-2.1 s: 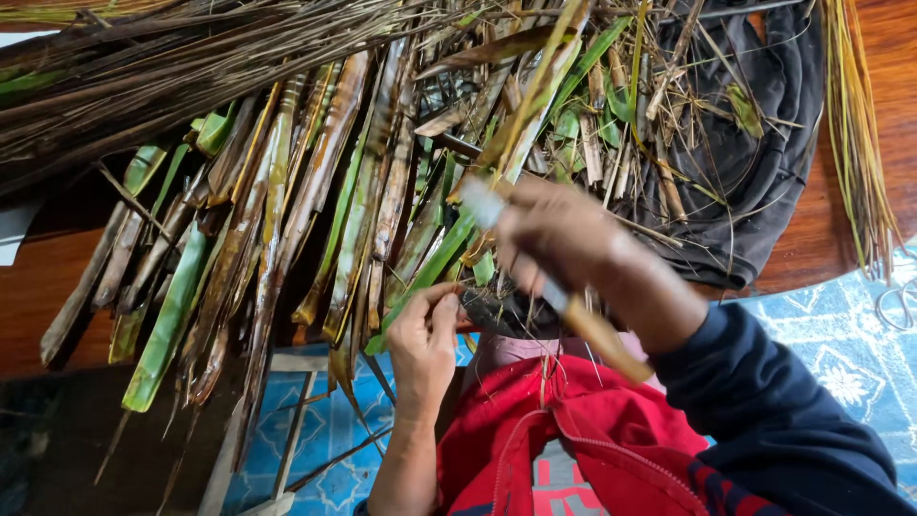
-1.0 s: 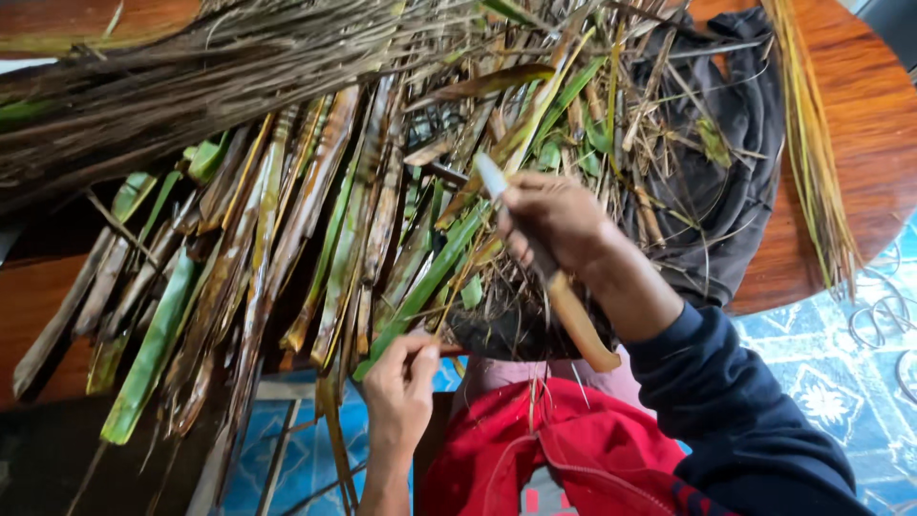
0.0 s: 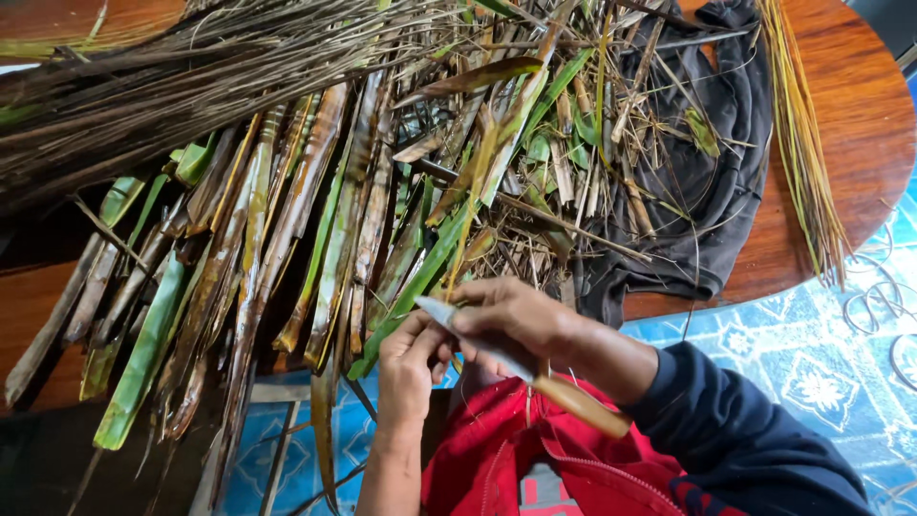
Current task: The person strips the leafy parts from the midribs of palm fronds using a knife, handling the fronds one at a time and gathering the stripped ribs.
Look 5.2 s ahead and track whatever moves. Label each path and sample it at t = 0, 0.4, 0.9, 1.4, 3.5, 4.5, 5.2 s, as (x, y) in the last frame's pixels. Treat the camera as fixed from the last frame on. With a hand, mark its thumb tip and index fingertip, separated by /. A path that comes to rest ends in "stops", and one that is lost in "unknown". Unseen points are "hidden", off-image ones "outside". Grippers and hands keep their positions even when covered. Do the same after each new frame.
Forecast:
knife with orange handle: (527, 373) (543, 259) (559, 227) (532, 266) (489, 246) stops
bundle of stripped yellow ribs: (798, 140) (798, 140) (798, 140) (798, 140) (798, 140) (825, 131) (800, 129)
left hand: (442, 324)/(448, 341) (442, 351)/(457, 352) (430, 344)/(443, 346) (443, 348)/(455, 352) (468, 278)/(417, 244) stops
right hand: (452, 322)/(440, 325) (509, 184)/(501, 181) (540, 148)/(518, 147) (491, 203)/(495, 214) outside (843, 200)/(828, 194) (867, 199)/outside

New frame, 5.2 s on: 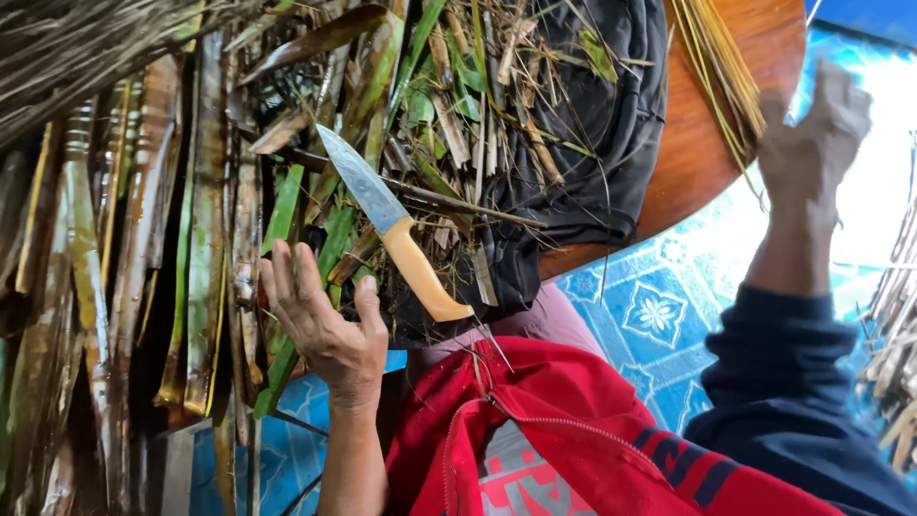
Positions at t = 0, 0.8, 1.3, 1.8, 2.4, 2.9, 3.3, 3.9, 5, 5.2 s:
knife with orange handle: (391, 224) (391, 224) (391, 224) (389, 223) (410, 196) (415, 190) (417, 198) (414, 203) stops
long brown palm leaflet: hidden hidden hidden hidden hidden hidden hidden (7, 207) (29, 218) outside
left hand: (365, 274)/(302, 248) (367, 274)/(302, 246) (331, 275)/(297, 248) (193, 252)/(187, 241) (120, 245)/(126, 243) (93, 358)/(98, 349) (315, 348)/(305, 333) (74, 259)/(65, 252) outside outside
right hand: (769, 93)/(820, 55) (853, 139)/(867, 109) (590, 183)/(581, 171) (375, 220)/(368, 182) (383, 181)/(381, 122) (387, 170)/(372, 138) (383, 177)/(367, 145) (381, 184)/(361, 152) (378, 167)/(366, 155) (381, 168)/(370, 151)

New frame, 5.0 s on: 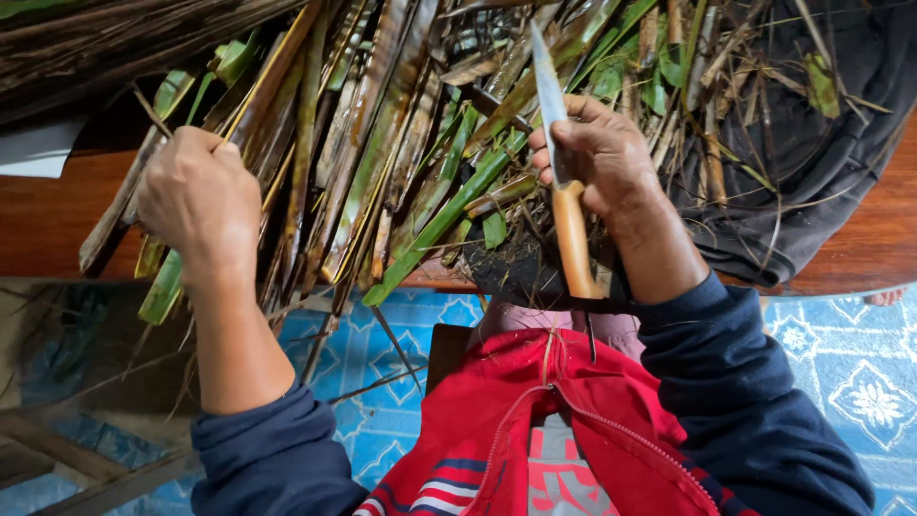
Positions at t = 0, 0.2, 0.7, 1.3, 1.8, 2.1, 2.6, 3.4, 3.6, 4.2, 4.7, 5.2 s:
knife with orange handle: (563, 172) (566, 174) (559, 187) (623, 214) (611, 287) (662, 295) (620, 272) (627, 260) (626, 247) (602, 255) (618, 261) (597, 258)
long brown palm leaflet: (272, 79) (245, 107) outside (527, 91) (591, 88) (548, 80) (535, 77) (560, 27) (556, 31) (520, 46) (416, 157) (65, 436)
left hand: (217, 152)/(219, 155) (161, 180)/(174, 184) outside/(15, 372) (444, 232)/(449, 231) (516, 254)/(514, 232) (474, 243)/(471, 226) (468, 231)/(461, 216) (466, 196)/(463, 178) (468, 186)/(463, 172) (448, 224)/(437, 189) (396, 246)/(386, 226) (63, 370)/(81, 321)
right hand: (555, 129)/(547, 114) (558, 130)/(553, 111) (545, 143)/(533, 125) (622, 157)/(613, 130) (610, 250)/(607, 232) (663, 260)/(663, 245) (605, 256)/(602, 240) (643, 239)/(640, 224) (645, 237)/(657, 219) (622, 239)/(636, 220) (622, 227)/(646, 217) (601, 221)/(615, 205)

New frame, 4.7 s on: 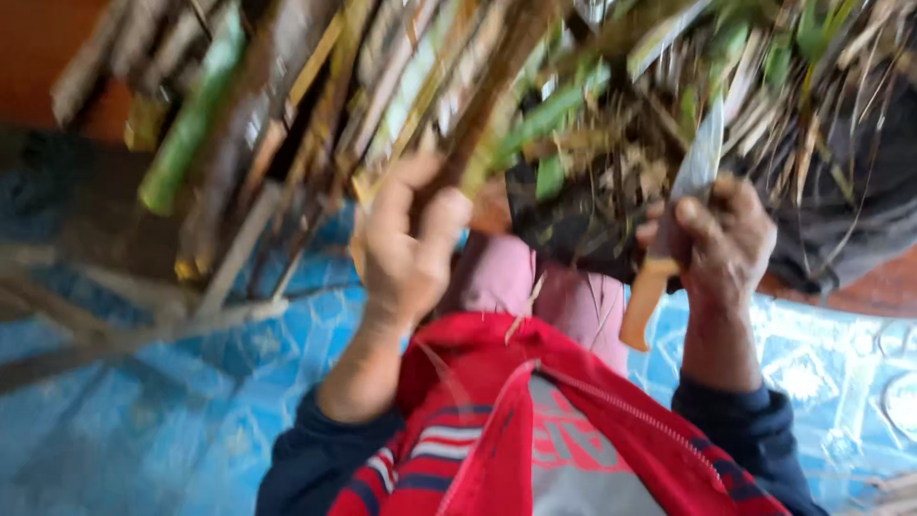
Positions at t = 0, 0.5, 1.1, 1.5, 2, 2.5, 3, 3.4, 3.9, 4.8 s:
knife with orange handle: (669, 241) (649, 231) (671, 251) (642, 214) (727, 166) outside outside (814, 46) (638, 247) (607, 273)
long brown palm leaflet: (494, 86) (75, 408) outside outside outside outside outside outside outside outside
left hand: (450, 195)/(438, 164) (60, 331)/(73, 266) (580, 139)/(591, 121) (592, 121)/(604, 112) (433, 24)/(458, 48) (122, 49)/(148, 49) (178, 151)/(205, 152) (405, 147)/(432, 144) (522, 147)/(551, 133) (556, 140)/(569, 120)
right hand: (682, 203)/(705, 195) (663, 193)/(680, 176) (690, 191)/(706, 139) (639, 143)/(623, 94) (776, 64)/(766, 53) outside outside outside (640, 158)/(632, 120) (590, 199)/(584, 119)

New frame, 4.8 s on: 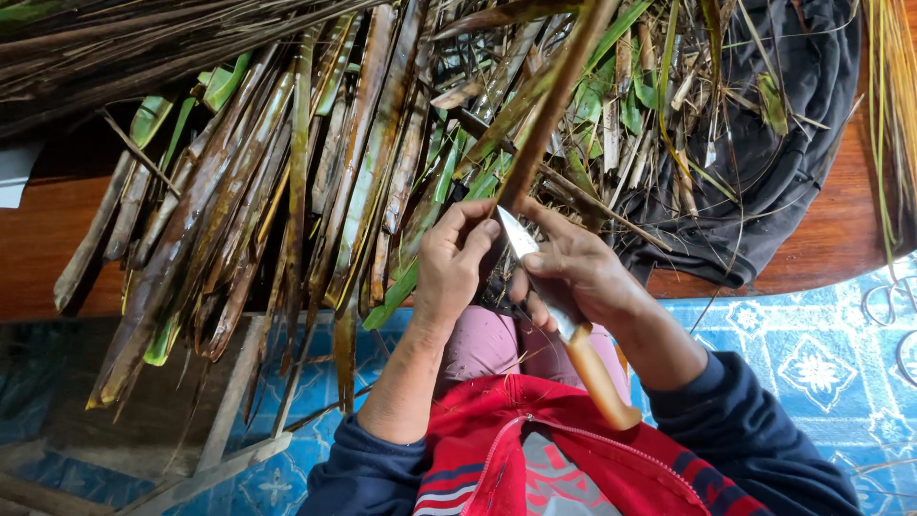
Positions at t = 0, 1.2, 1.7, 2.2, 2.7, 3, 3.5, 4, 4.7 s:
knife with orange handle: (565, 321) (555, 317) (557, 323) (548, 283) (561, 216) (552, 223) (709, 130) (793, 144) (572, 290)
long brown palm leaflet: (556, 107) (538, 125) (552, 136) (526, 126) (521, 146) (533, 132) (524, 160) (439, 133) (449, 102)
left hand: (491, 225)/(498, 209) (489, 244)/(501, 254) (494, 261)/(498, 272) (471, 248)/(481, 261) (382, 235)/(385, 199) (475, 252)/(473, 214) (359, 289)/(372, 254) (357, 248)/(361, 209) (392, 177)/(402, 165)
right hand: (529, 264)/(510, 206) (528, 281)/(504, 216) (529, 281)/(502, 226) (507, 219)/(492, 188) (557, 132)/(559, 86) (550, 139)/(542, 99) (724, 55)/(726, 24) (859, 34)/(842, 64) (559, 227)/(552, 184)

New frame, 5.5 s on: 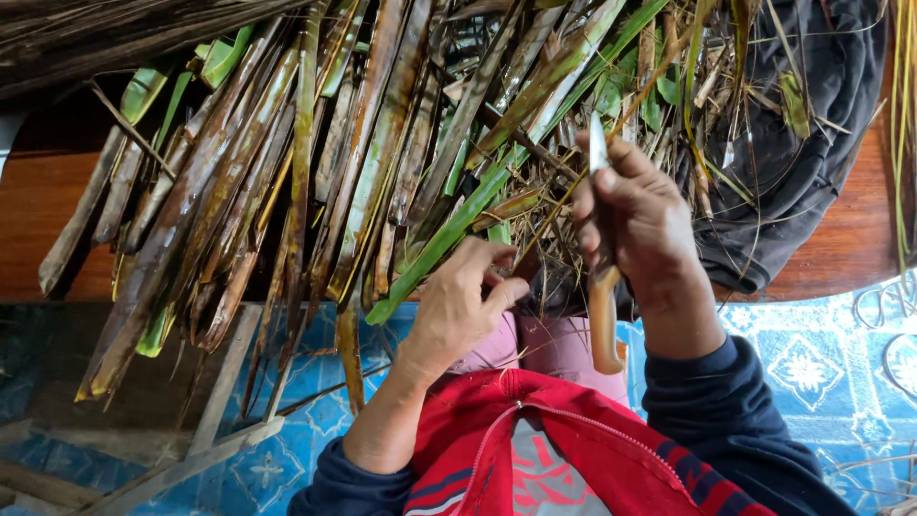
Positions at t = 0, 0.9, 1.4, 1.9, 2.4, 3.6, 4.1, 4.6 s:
knife with orange handle: (602, 251) (608, 251) (560, 306) (564, 295) (608, 217) (611, 219) (537, 295) (553, 264)
long brown palm leaflet: (587, 172) (586, 164) (584, 137) (546, 132) (546, 196) (525, 202) (529, 116) (535, 103)
left hand: (530, 280)/(518, 254) (496, 267)/(498, 262) (482, 263)/(479, 253) (475, 273)/(486, 276) (477, 299)/(486, 306) (440, 311)/(442, 307) (473, 254)/(483, 250) (458, 247)/(470, 248)
right hand: (602, 173)/(581, 136) (581, 167)/(554, 171) (514, 247)/(508, 246) (525, 223)/(499, 214) (589, 132)/(575, 140) (590, 133)/(571, 132) (494, 228)/(490, 220) (506, 195)/(500, 192)

